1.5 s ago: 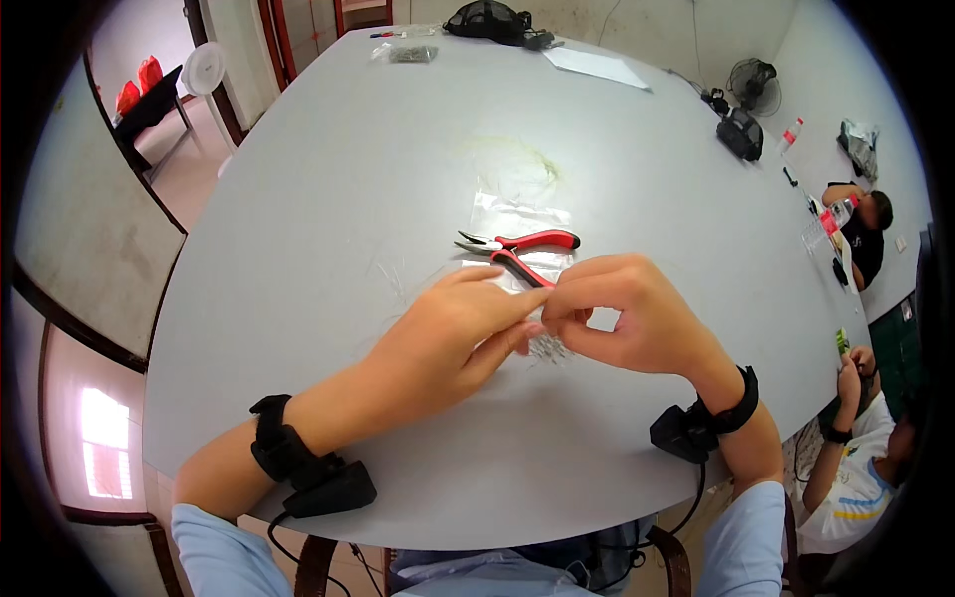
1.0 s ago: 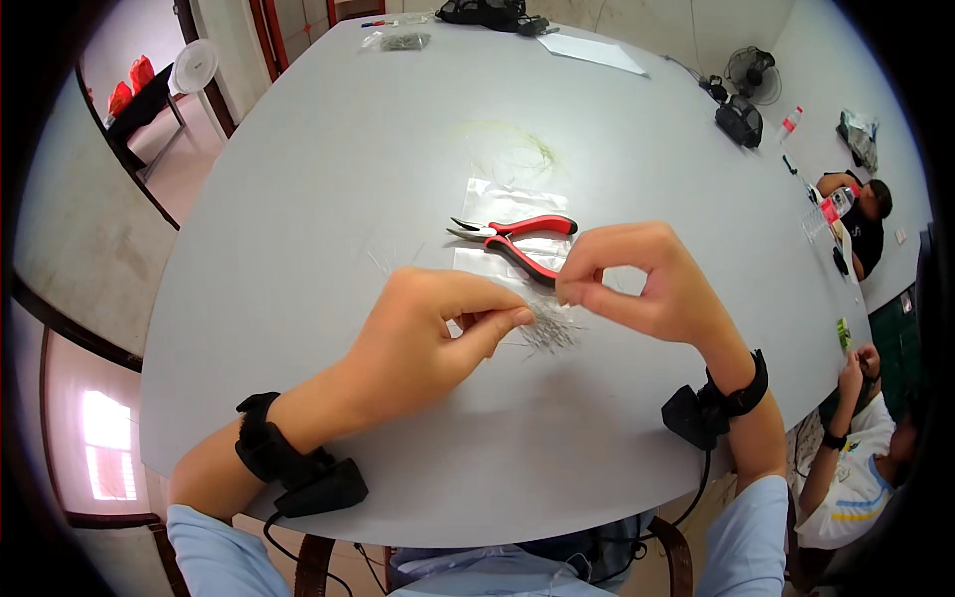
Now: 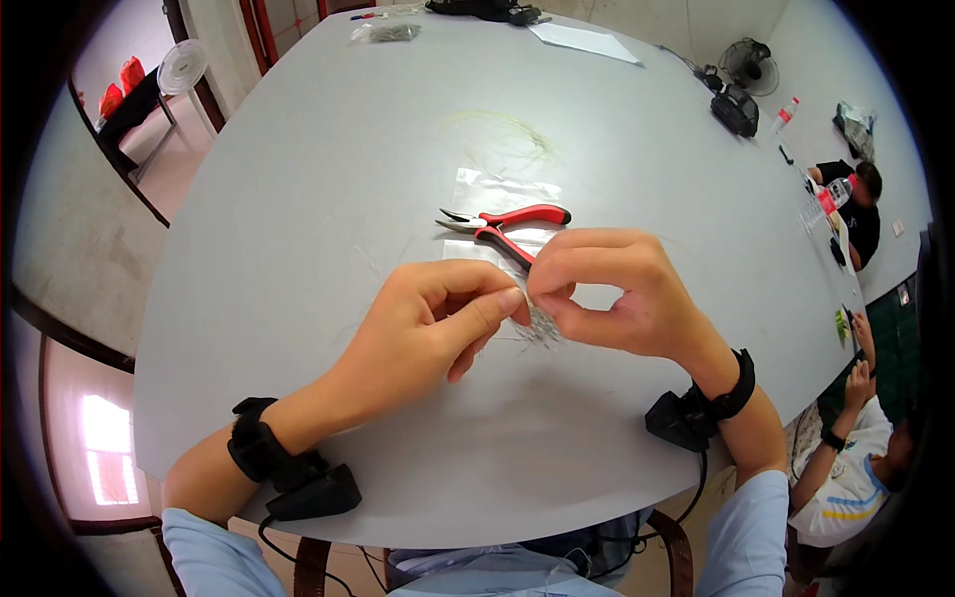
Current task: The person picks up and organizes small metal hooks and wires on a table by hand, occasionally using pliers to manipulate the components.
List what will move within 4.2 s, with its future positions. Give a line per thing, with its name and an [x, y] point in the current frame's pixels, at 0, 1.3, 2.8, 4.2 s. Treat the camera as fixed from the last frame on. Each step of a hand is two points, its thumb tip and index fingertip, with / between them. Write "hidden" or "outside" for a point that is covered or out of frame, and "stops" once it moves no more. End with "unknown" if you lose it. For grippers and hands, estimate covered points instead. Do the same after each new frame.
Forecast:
small thin metal pin: [527, 297] [508, 291] [509, 282] [505, 260]
left hand: [514, 302]/[520, 325] [497, 291]/[498, 313] [492, 290]/[503, 314] [490, 266]/[505, 277]
right hand: [551, 300]/[545, 299] [622, 267]/[627, 268] [534, 292]/[533, 293] [545, 276]/[550, 253]

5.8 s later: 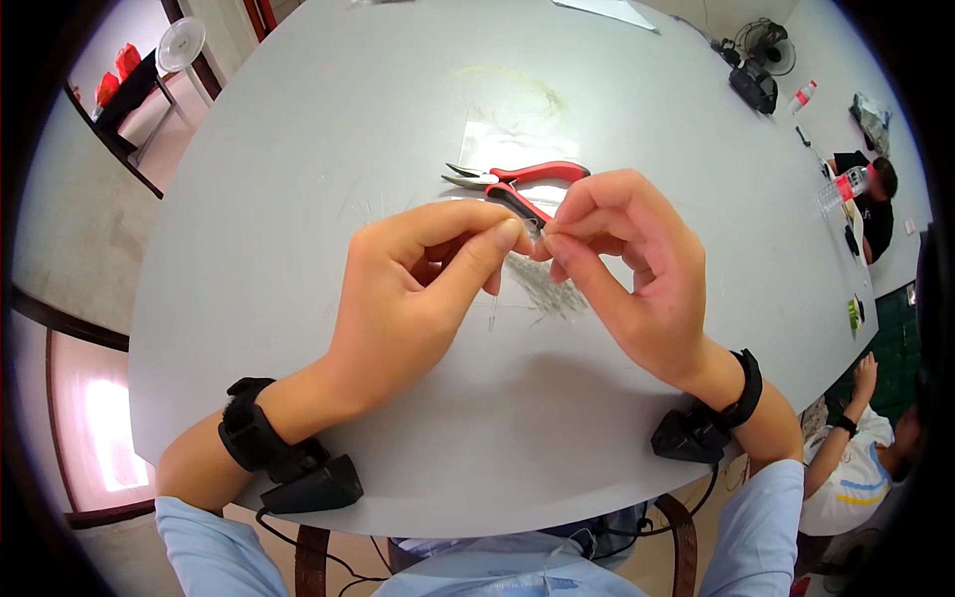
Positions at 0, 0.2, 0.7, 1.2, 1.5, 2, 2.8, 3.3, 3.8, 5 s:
small thin metal pin: [527, 224] [526, 223] [525, 224] [526, 225] [527, 229] [518, 226] [519, 233] [519, 236] [523, 246] hidden
thin translucent fishing line: [539, 233] [536, 233] [542, 230] [537, 235] [535, 241] [534, 231] [528, 243] [522, 251] [526, 246] [520, 237]
left hand: [504, 232]/[520, 246] [503, 232]/[521, 247] [496, 238]/[506, 246] [494, 241]/[506, 246] [496, 242]/[506, 243] [484, 239]/[494, 240] [488, 242]/[498, 242] [493, 247]/[504, 243] [495, 260]/[503, 253] [485, 235]/[506, 251]
right hand: [564, 243]/[569, 218] [561, 244]/[563, 219] [564, 240]/[565, 215] [554, 245]/[560, 222] [556, 246]/[555, 227] [560, 247]/[559, 220] [552, 255]/[555, 224] [540, 258]/[559, 218] [542, 256]/[544, 244] [535, 259]/[530, 290]

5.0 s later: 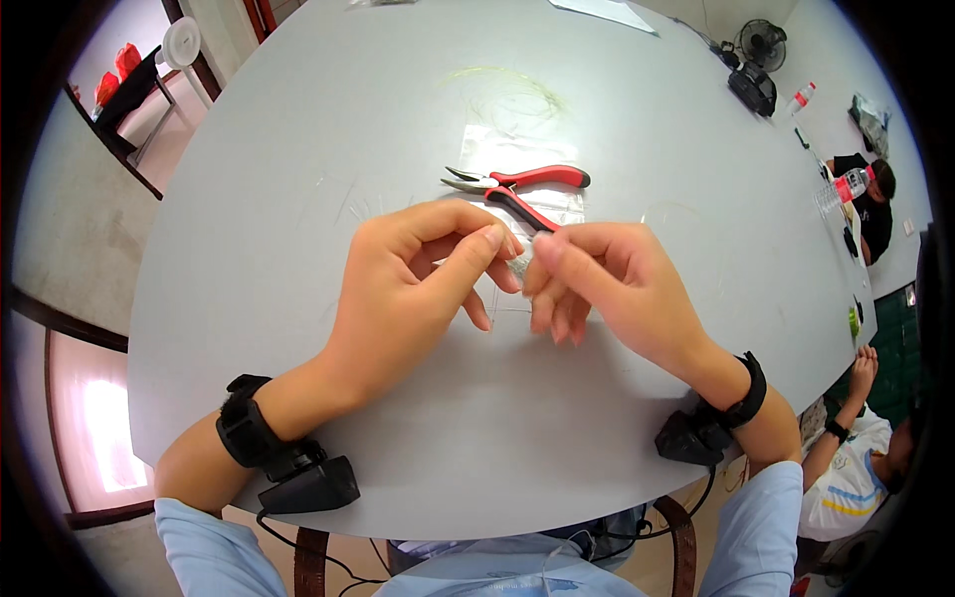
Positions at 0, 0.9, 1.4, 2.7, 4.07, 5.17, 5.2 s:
thin translucent fishing line: [527, 236] [527, 244] [539, 241] [544, 229] [545, 253] [537, 248] [537, 248]
left hand: [492, 234]/[512, 250] [499, 236]/[490, 267] [509, 231]/[523, 250] [519, 254]/[539, 244] [521, 254]/[541, 238] [512, 254]/[524, 248] [512, 254]/[523, 249]
right hand: [541, 258]/[536, 289] [552, 257]/[553, 279] [564, 260]/[564, 284] [578, 229]/[544, 252] [561, 277]/[565, 305] [551, 252]/[540, 278] [551, 253]/[542, 278]

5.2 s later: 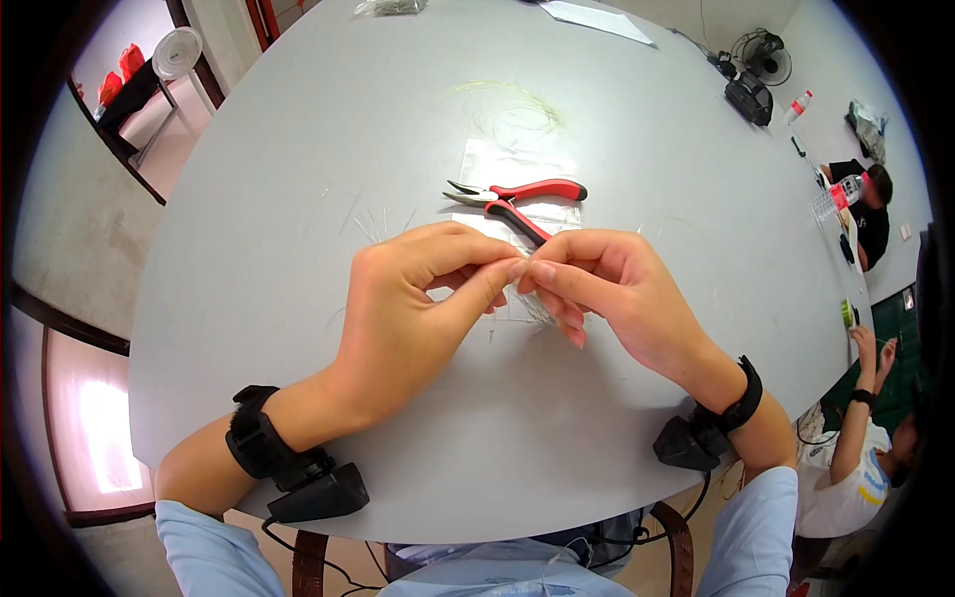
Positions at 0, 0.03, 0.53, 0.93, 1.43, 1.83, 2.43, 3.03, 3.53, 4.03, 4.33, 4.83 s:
left hand: [504, 270]/[515, 265] [504, 271]/[515, 265] [514, 276]/[525, 276] [518, 279]/[531, 275] [513, 288]/[523, 276] [513, 288]/[522, 263] [503, 277]/[504, 267] [496, 274]/[498, 272] [497, 273]/[498, 271] [494, 273]/[494, 276] [491, 267]/[498, 271] [512, 263]/[517, 276]
right hand: [542, 268]/[531, 293] [542, 269]/[533, 294] [562, 261]/[549, 275] [562, 269]/[559, 276] [558, 271]/[551, 279] [552, 273]/[541, 279] [548, 272]/[534, 277] [539, 270]/[527, 284] [535, 271]/[524, 274] [535, 275]/[532, 294] [543, 263]/[532, 274] [560, 237]/[546, 247]

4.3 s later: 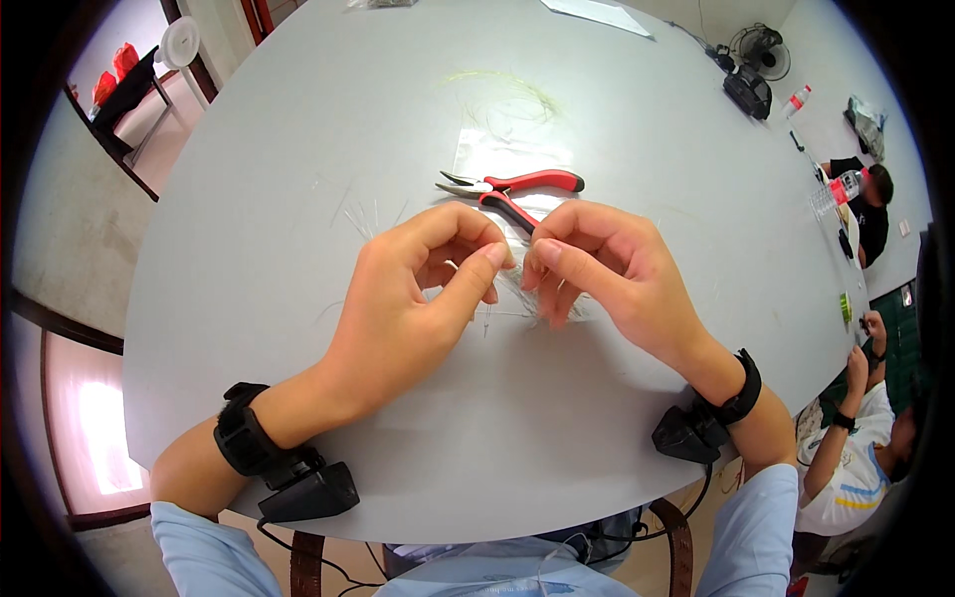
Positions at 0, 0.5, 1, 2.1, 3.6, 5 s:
thin translucent fishing line: [525, 248] [540, 234] [536, 238] [540, 239] [550, 264] [551, 221]
left hand: [494, 253]/[501, 258] [516, 249]/[521, 264] [511, 237]/[512, 245] [504, 245]/[495, 253] [543, 252]/[535, 324] [506, 238]/[507, 280]
right hand: [549, 250]/[536, 262] [566, 223]/[551, 233] [558, 234]/[545, 241] [569, 238]/[561, 250] [571, 272]/[563, 272] [577, 212]/[565, 231]

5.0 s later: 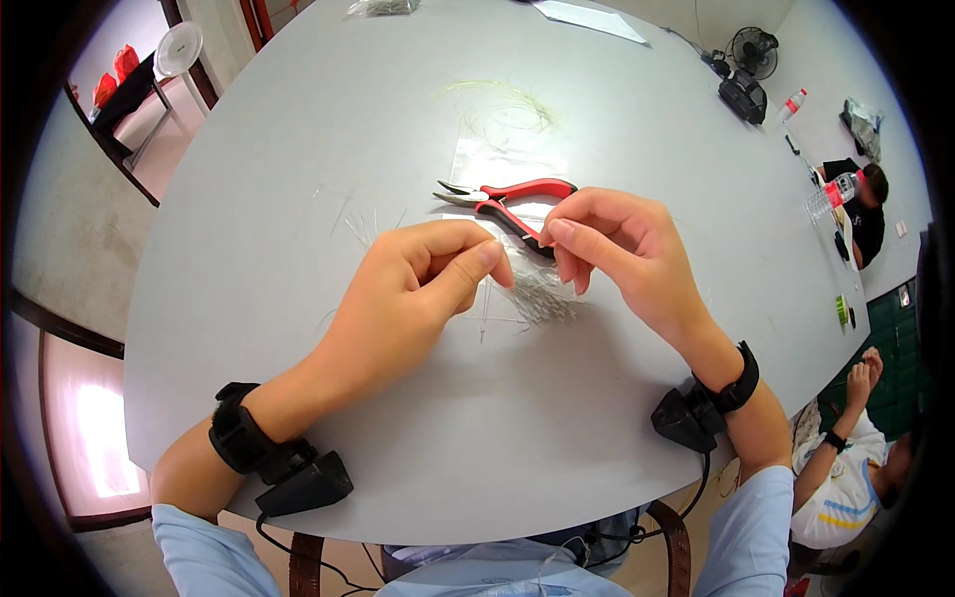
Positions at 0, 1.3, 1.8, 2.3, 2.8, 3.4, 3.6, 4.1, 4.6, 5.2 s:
small thin metal pin: hidden [520, 248] [531, 255] [530, 265] [513, 241] [493, 212] [503, 199] [566, 254] [575, 252] hidden
thin translucent fishing line: [537, 233] [559, 221] [570, 227] [541, 251] [532, 309] [594, 202] [614, 168] stops
left hand: [493, 250]/[494, 291] [506, 252]/[508, 292] [511, 269]/[517, 299] [504, 278]/[505, 301] [501, 312]/[510, 316] [470, 219]/[480, 246] [461, 204]/[490, 228] [517, 281]/[552, 311] [525, 293]/[555, 322] [466, 206]/[489, 181]
right hand: [562, 223]/[551, 243] [581, 214]/[566, 224] [611, 191]/[582, 213] [564, 241]/[535, 233] [546, 308]/[538, 319] [607, 200]/[607, 212] [633, 162]/[627, 177] [640, 159]/[624, 160] [644, 161]/[630, 160] [637, 164]/[620, 171]

